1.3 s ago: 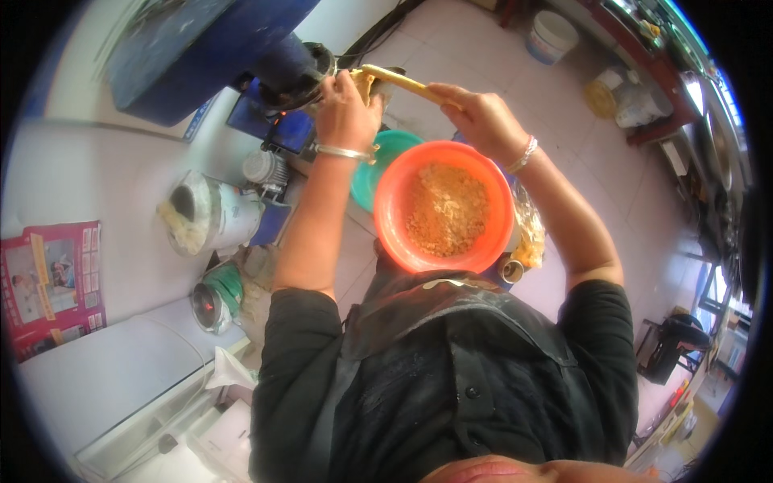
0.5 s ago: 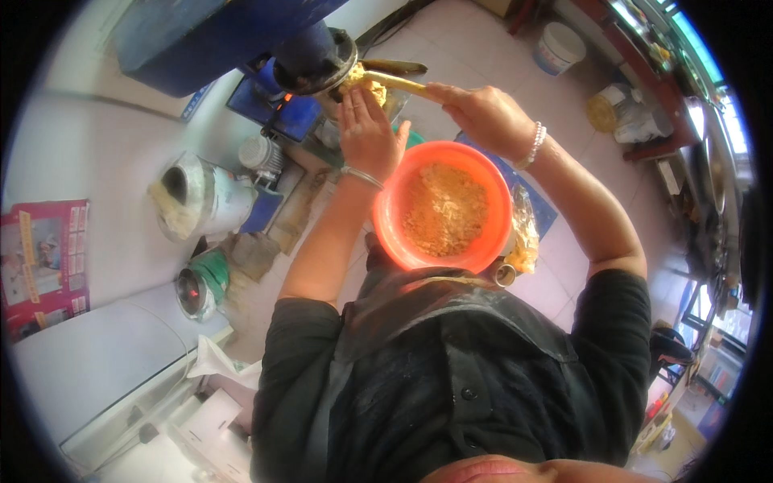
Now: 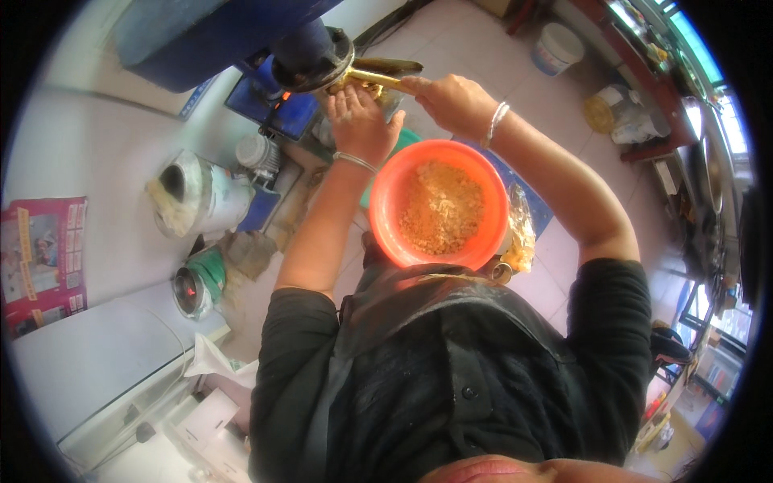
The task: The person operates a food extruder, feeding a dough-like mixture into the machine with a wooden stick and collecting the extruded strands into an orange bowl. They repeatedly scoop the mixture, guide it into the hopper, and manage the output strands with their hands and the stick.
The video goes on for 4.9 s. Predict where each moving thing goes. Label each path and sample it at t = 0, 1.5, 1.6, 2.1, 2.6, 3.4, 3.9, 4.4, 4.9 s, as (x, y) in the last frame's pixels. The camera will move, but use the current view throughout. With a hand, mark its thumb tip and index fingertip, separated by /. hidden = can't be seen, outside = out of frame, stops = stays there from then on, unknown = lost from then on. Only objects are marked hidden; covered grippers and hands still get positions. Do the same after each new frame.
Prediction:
flat wooden stick: (396, 83) (406, 93) (400, 90) (416, 90) (417, 81) (472, 148) (470, 216) stops
bunch of extruded dough strands: hidden hidden hidden (368, 141) (368, 141) (368, 141) (368, 141) (369, 134) (405, 182)
left hand: (398, 114)/(360, 83) (405, 143)/(384, 104) (409, 138)/(385, 101) (384, 108)/(373, 94) (386, 121)/(357, 90) (356, 106)/(353, 93) (311, 139)/(306, 124) (328, 216)/(327, 215) (360, 165)/(395, 174)
right hand: (417, 93)/(403, 80) (430, 102)/(416, 89) (426, 102)/(410, 92) (446, 103)/(429, 90) (440, 100)/(429, 83) (498, 168)/(496, 165) (420, 187)/(420, 170) (322, 122)/(326, 108) (404, 131)/(390, 139)

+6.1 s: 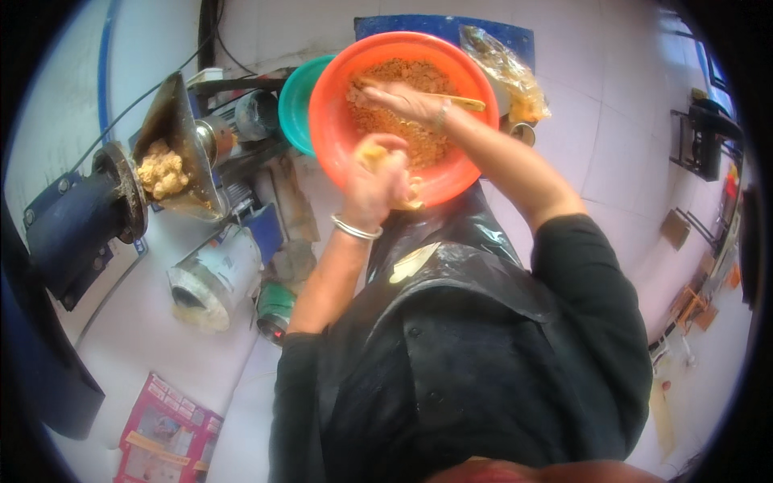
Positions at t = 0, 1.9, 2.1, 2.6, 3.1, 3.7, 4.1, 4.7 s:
flat wooden stick: (447, 100) (447, 100) (447, 100) (447, 100) (443, 101) (433, 57) (184, 164) (158, 170)
bunch of extruded dough strands: (386, 171) (360, 109) (366, 113) (381, 142) (292, 237) (168, 144) (167, 150) (157, 156)
left hand: (402, 155)/(403, 151) (373, 118)/(373, 124) (377, 127)/(378, 125) (416, 167)/(415, 177) (317, 195)/(302, 182) (236, 140)/(176, 138) (231, 152)/(180, 154) (240, 131)/(181, 144)
right hand: (365, 96)/(356, 102) (378, 204)/(379, 206) (386, 201)/(380, 203) (379, 131)/(378, 141) (444, 108)/(440, 89) (486, 81)/(471, 68) (294, 99)/(222, 103) (225, 95)/(170, 118)

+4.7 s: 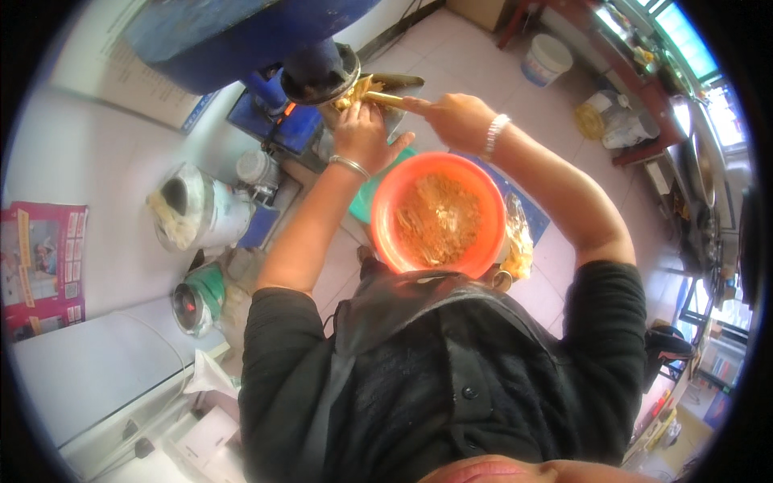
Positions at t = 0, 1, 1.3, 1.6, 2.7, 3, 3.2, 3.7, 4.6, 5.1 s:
flat wooden stick: (405, 104) (388, 96) (386, 96) (388, 105) (393, 103) (396, 106) (392, 105) (400, 109) (392, 108) (393, 108)
left hand: (406, 135)/(376, 105) (413, 137)/(380, 105) (405, 135)/(371, 104) (397, 135)/(357, 101) (405, 128)/(370, 103) (400, 138)/(367, 113) (407, 133)/(373, 103) (402, 137)/(365, 121) (366, 197)/(367, 213) (379, 216)/(378, 222)
right hand: (440, 117)/(406, 93) (424, 119)/(394, 93) (425, 114)/(393, 88) (418, 129)/(391, 99) (425, 123)/(395, 97) (429, 128)/(403, 104) (427, 120)/(391, 95) (434, 125)/(407, 103) (425, 134)/(394, 104) (423, 130)/(396, 105)

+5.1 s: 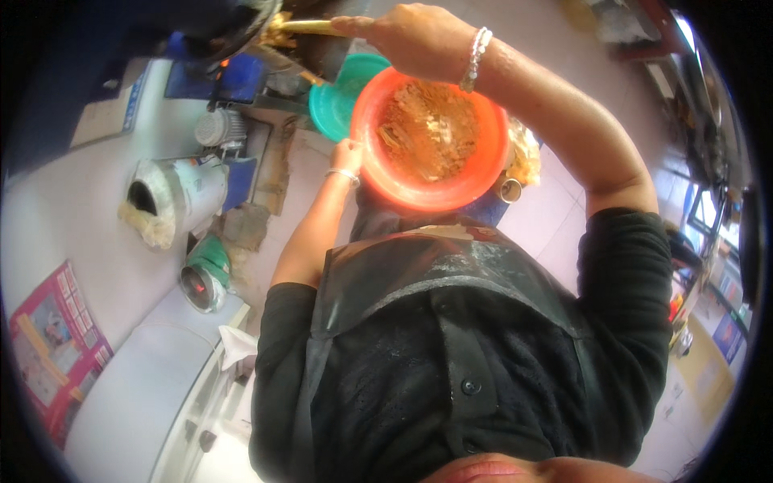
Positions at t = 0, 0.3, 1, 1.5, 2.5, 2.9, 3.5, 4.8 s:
flat wooden stick: (332, 28) (445, 33) (496, 117) (494, 140) (483, 142) (484, 142) (484, 142) (330, 27)
left hand: (358, 143)/(358, 150) (383, 144)/(383, 140) (430, 124)/(422, 116) (400, 119)/(397, 101) (416, 149)/(400, 136) (397, 123)/(387, 113) (403, 155)/(398, 137) (433, 141)/(430, 139)
right hand: (385, 44)/(339, 20) (479, 66)/(453, 27) (514, 144)/(509, 126) (492, 166)/(496, 158) (482, 166)/(486, 160) (483, 165)/(486, 158) (484, 167)/(488, 161) (404, 54)/(361, 26)

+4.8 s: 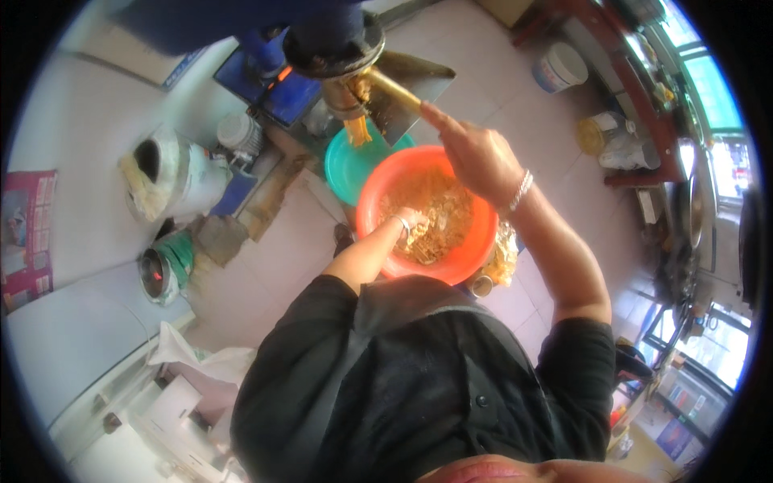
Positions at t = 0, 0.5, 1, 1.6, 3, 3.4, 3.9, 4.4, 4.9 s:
flat wooden stick: (407, 98) (397, 96) (396, 105) (398, 105) (401, 115) (393, 110) (395, 106) (396, 101) (403, 106)
handful of crumbly dough: (418, 226) (425, 218) (428, 226) (424, 222) (436, 215) (435, 218) (443, 214) (438, 223) (442, 222)
left hand: (429, 223)/(426, 221) (430, 217)/(427, 212) (434, 214)/(436, 218) (435, 216)/(434, 218) (440, 214)/(443, 217) (437, 217)/(437, 215) (444, 214)/(445, 210) (440, 213)/(442, 218) (436, 205)/(450, 208)
right hand: (453, 145)/(431, 109) (437, 132)/(410, 98) (432, 137)/(412, 104) (433, 125)/(416, 98) (442, 144)/(420, 110) (429, 135)/(411, 111) (430, 132)/(412, 107) (433, 124)/(411, 97) (447, 139)/(419, 109)

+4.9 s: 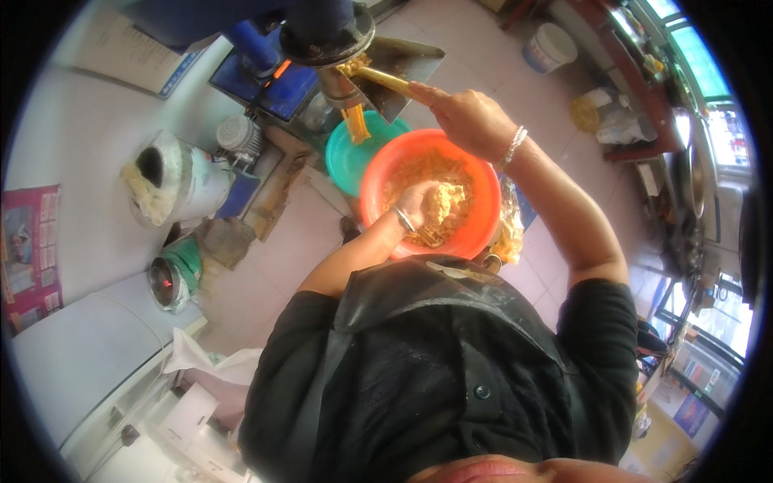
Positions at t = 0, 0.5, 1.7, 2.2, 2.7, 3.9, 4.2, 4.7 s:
flat wooden stick: (399, 86) (421, 71) (414, 82) (478, 95) (506, 194) (503, 116) (466, 90) (431, 67)
handful of crumbly dough: (446, 199) (418, 134) (352, 68) (368, 61) (349, 70) hidden hidden hidden
handful of flat dough strips: hidden hidden hidden (498, 197) (441, 200) (427, 70) (420, 71) (398, 66)
left hand: (439, 183)/(452, 186) (405, 112)/(421, 102) (414, 117)/(381, 70) (436, 119)/(418, 74) (445, 188)/(436, 178) (380, 68)/(372, 56) (381, 74)/(374, 62) (414, 101)/(389, 62)
right hand: (442, 113)/(414, 87) (456, 95)/(433, 68) (447, 119)/(417, 82) (487, 107)/(476, 84) (512, 213)/(512, 197) (519, 152)/(519, 121) (495, 132)/(482, 99) (462, 85)/(428, 61)

